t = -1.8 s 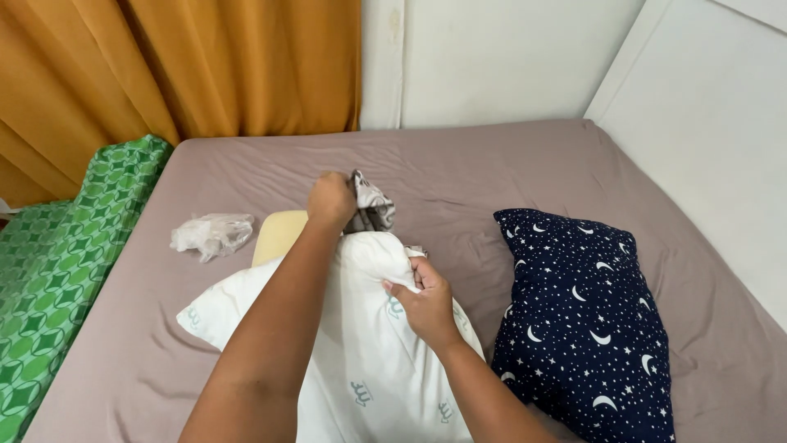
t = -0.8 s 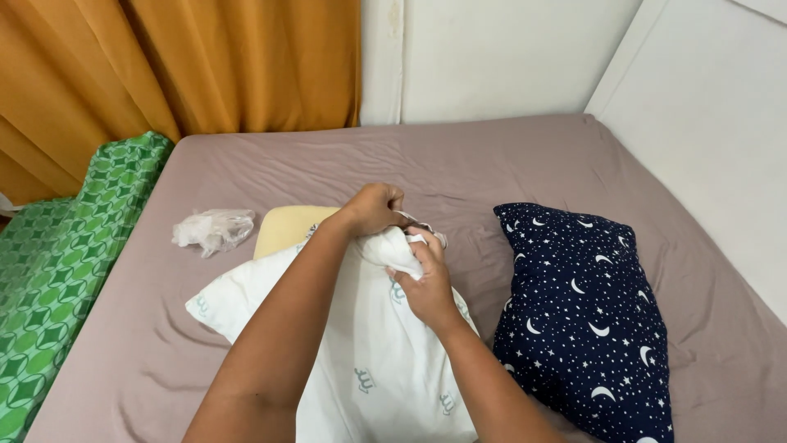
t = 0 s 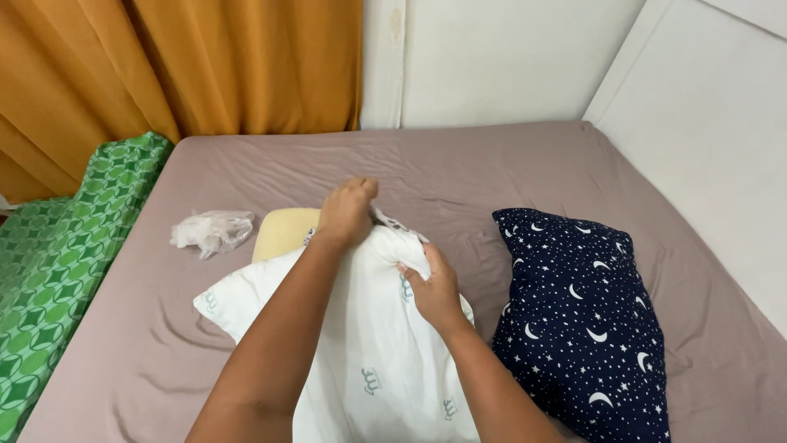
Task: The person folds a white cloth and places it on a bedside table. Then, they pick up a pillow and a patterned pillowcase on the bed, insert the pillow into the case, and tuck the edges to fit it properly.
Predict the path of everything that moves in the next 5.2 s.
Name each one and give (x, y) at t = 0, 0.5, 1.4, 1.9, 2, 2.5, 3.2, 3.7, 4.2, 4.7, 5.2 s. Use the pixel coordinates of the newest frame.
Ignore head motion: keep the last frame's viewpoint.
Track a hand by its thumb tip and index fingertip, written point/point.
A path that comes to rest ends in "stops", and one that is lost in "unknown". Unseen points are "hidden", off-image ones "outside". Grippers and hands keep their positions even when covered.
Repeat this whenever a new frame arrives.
white pillow with teal logos: (366, 338) (371, 332) (385, 333) (398, 326) (400, 326) (401, 328) (414, 342) stops
white pillowcase with brown swirls: (391, 224) (325, 210) (330, 218) (402, 204) (381, 203) (306, 258) (324, 265) (322, 265) (352, 227) (327, 259) (356, 255)
left hand: (358, 208)/(370, 195) (272, 205)/(267, 202) (264, 219)/(278, 224) (316, 229)/(313, 224) (347, 236)/(335, 218) (347, 245)/(350, 248) (391, 266)/(389, 269) (393, 250)/(390, 246) (337, 186)/(328, 190) (404, 238)/(407, 228) (420, 286)/(419, 282)
right hand: (400, 265)/(409, 253) (437, 250)/(445, 246) (481, 248)/(486, 247) (515, 247)/(519, 250) (509, 247)/(515, 251) (437, 250)/(491, 212) (404, 277)/(459, 242) (409, 256)/(415, 236) (417, 259)/(421, 251) (408, 262)/(414, 253) (430, 243)/(430, 228)

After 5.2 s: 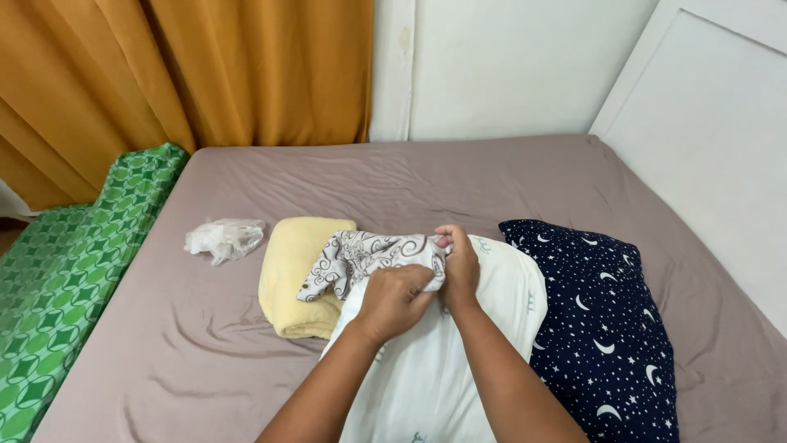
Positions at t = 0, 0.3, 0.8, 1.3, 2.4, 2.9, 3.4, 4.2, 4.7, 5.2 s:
white pillow with teal logos: (428, 347) (423, 347) (425, 351) (427, 350) (431, 325) (408, 318) (419, 328) (404, 327) stops
white pillowcase with brown swirls: (366, 258) (368, 259) (357, 258) (371, 258) (401, 196) (372, 201) (386, 222) (401, 211) (394, 219) (394, 222)
left hand: (429, 290)/(428, 286) (430, 301)/(421, 285) (381, 276)/(385, 251) (383, 276)/(388, 261) (353, 211)/(360, 198) (297, 212)/(299, 207) (345, 230)/(349, 223) (319, 226)/(320, 226) (298, 225)/(299, 222) (294, 230)/(293, 229)
right hand: (439, 248)/(440, 233) (441, 247)/(442, 246) (412, 265)/(428, 264) (436, 269)/(428, 252) (475, 200)/(457, 172) (576, 222)/(576, 226) (399, 248)/(395, 202) (508, 195)/(513, 188) (497, 228)/(494, 218) (502, 233)/(500, 223)

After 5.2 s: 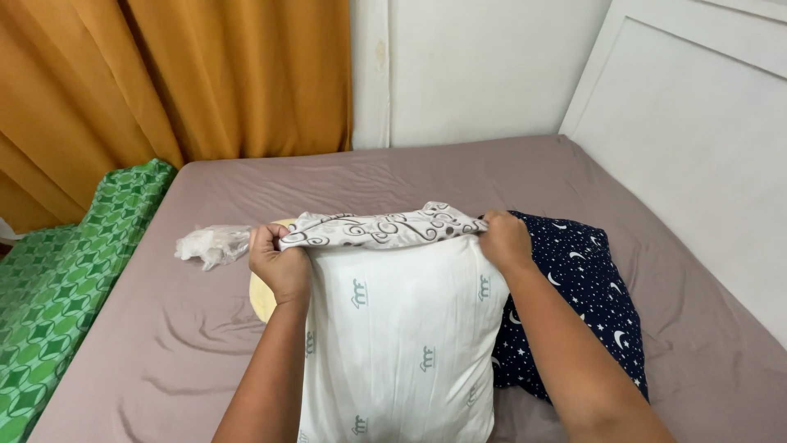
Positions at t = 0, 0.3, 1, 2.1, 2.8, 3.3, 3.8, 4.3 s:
white pillow with teal logos: (400, 332) (399, 329) (395, 279) (395, 316) (394, 321) (387, 308) (385, 312) (381, 316)
white pillowcase with brown swirls: (384, 228) (389, 225) (386, 178) (347, 241) (340, 248) (333, 226) (330, 235) (314, 240)
left hand: (288, 239)/(287, 238) (283, 240)/(282, 238) (289, 228)/(284, 221) (397, 249)/(409, 240) (399, 254)/(408, 254) (383, 239)/(388, 237) (382, 241)/(380, 229) (358, 218)/(357, 220)
right hand: (487, 233)/(485, 224) (496, 236)/(503, 236) (497, 183)/(490, 168) (445, 226)/(447, 220) (431, 228)/(435, 219) (445, 231)/(429, 222) (399, 253)/(418, 233) (417, 258)/(385, 237)

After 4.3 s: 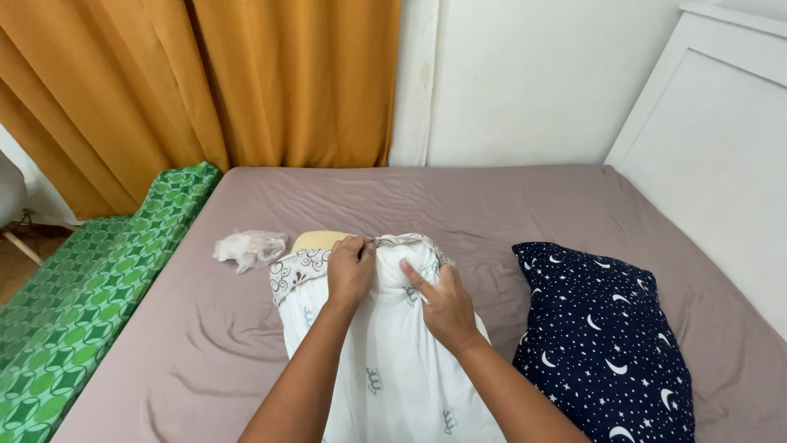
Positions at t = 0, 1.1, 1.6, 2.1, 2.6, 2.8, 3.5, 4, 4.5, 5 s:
white pillow with teal logos: (387, 351) (388, 358) (387, 349) (401, 305) (412, 331) (415, 325) (436, 352) (437, 350) (438, 293) (423, 313)
white pillowcase with brown swirls: (326, 262) (356, 282) (368, 264) (393, 208) (408, 237) (411, 232) (458, 277) (460, 273) (470, 199) (445, 232)
left hand: (373, 244)/(372, 245) (404, 307)/(393, 296) (389, 321)/(356, 276) (320, 236)/(297, 244) (321, 255)/(333, 261) (322, 243)/(336, 233) (376, 281)/(385, 275) (385, 282)/(382, 276) (385, 228)/(388, 210) (359, 248)/(359, 225)
right hand: (432, 291)/(399, 265) (420, 303)/(412, 287) (439, 271)/(449, 261) (479, 240)/(495, 229) (498, 254)/(514, 251) (505, 249)/(525, 237) (407, 285)/(435, 207) (441, 272)/(451, 256) (480, 195)/(471, 172) (442, 236)/(435, 213)

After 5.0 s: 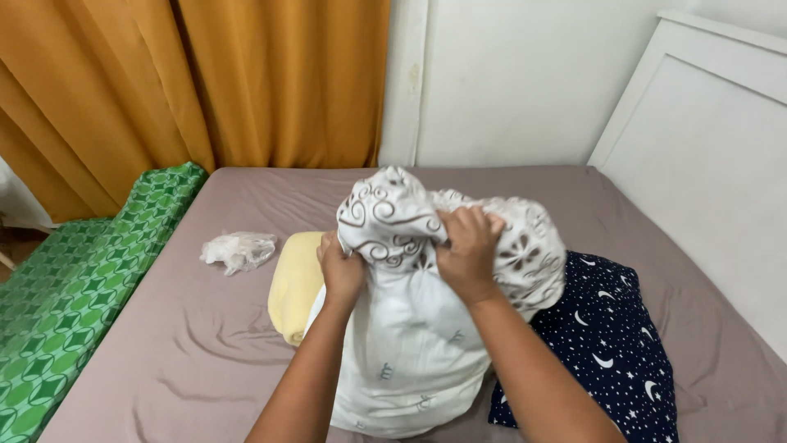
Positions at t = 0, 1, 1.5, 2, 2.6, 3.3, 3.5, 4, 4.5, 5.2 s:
white pillow with teal logos: (424, 314) (417, 351) (415, 354) (424, 351) (420, 353) (420, 349) (423, 348) (429, 350) (431, 354) (436, 352)
white pillowcase with brown swirls: (445, 234) (443, 284) (446, 277) (444, 273) (440, 253) (435, 261) (442, 258) (447, 262) (461, 272) (452, 264)
left hand: (358, 250)/(358, 228) (388, 293)/(382, 269) (395, 293)/(395, 271) (386, 285)/(388, 262) (374, 288)/(371, 264) (383, 278)/(359, 263) (383, 276)/(357, 264) (386, 269)/(364, 251) (391, 303)/(357, 267) (378, 268)/(375, 258)
right hand: (443, 238)/(437, 216) (425, 208)/(420, 215) (437, 222)/(432, 224) (445, 226)/(452, 220) (492, 209)/(487, 200) (451, 258)/(458, 264) (408, 284)/(405, 281) (397, 290)/(398, 284) (389, 279)/(391, 271) (387, 322)/(396, 300)

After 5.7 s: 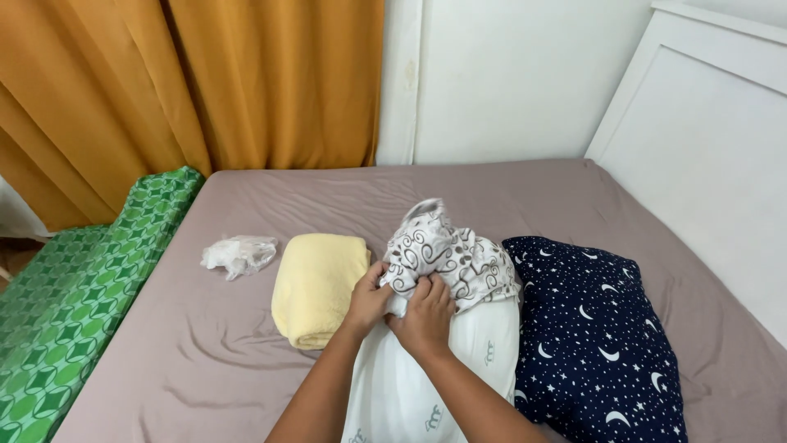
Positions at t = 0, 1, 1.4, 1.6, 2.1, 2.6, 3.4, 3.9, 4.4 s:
white pillow with teal logos: (433, 345) (419, 357) (432, 360) (433, 359) (433, 372) (434, 378) (406, 378) (400, 383) (389, 391)
white pillowcase with brown swirls: (445, 256) (443, 263) (445, 264) (445, 263) (452, 277) (443, 287) (408, 294) (392, 296) (362, 306)
left hand: (394, 281)/(398, 272) (390, 316)/(392, 311) (408, 302)/(402, 284) (400, 296)/(406, 279) (396, 304)/(399, 297) (420, 344)/(407, 345) (372, 344)/(371, 341) (353, 356)/(350, 347) (319, 377)/(318, 374)
right hand: (388, 315)/(423, 277) (431, 299)/(434, 296) (431, 298)/(435, 296) (431, 298)/(434, 295) (405, 313)/(435, 262) (431, 297)/(436, 280) (422, 336)/(411, 327) (410, 324)/(408, 323) (373, 339)/(369, 325)

